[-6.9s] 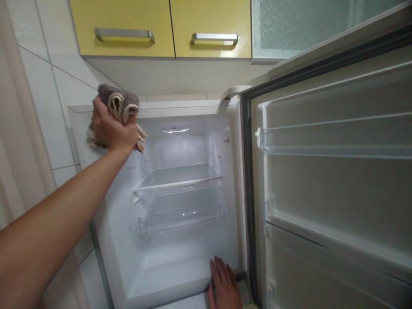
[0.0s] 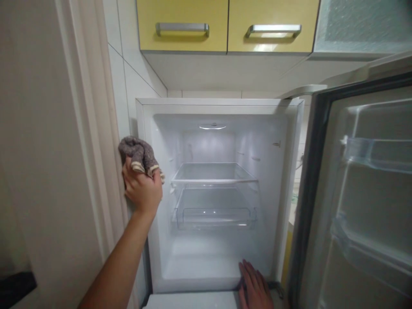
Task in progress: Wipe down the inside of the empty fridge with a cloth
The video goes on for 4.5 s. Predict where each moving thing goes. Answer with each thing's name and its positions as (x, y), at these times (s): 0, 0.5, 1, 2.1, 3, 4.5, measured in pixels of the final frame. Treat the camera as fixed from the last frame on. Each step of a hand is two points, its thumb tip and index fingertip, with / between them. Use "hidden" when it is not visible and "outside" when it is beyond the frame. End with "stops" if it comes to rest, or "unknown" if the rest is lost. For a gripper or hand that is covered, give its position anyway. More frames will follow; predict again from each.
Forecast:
gray-brown cloth with cream stripes: (139, 158) (151, 285) (212, 292) (263, 238) (274, 146) (255, 260)
left hand: (156, 167)/(133, 159) (155, 298)/(157, 291) outside/(214, 284) (254, 242)/(258, 220) (294, 153)/(298, 150) (282, 283)/(282, 279)
right hand: (244, 285)/(239, 264) (245, 287)/(239, 265) (247, 289)/(239, 266) (245, 294)/(241, 268) (245, 292)/(241, 266) (238, 296)/(238, 278)

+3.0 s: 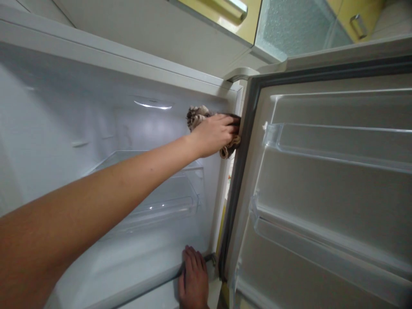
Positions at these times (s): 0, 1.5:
gray-brown cloth with cream stripes: (216, 130) (195, 241)
left hand: (231, 138)/(235, 136) (215, 254)/(216, 250)
right hand: (184, 274)/(182, 251) (178, 279)/(180, 262)

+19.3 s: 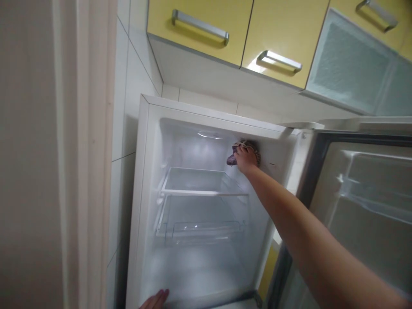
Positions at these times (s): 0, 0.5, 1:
gray-brown cloth with cream stripes: (245, 153) (229, 170) (203, 169)
right hand: (237, 160)/(234, 157) (219, 174)/(220, 173) (195, 172)/(192, 170)

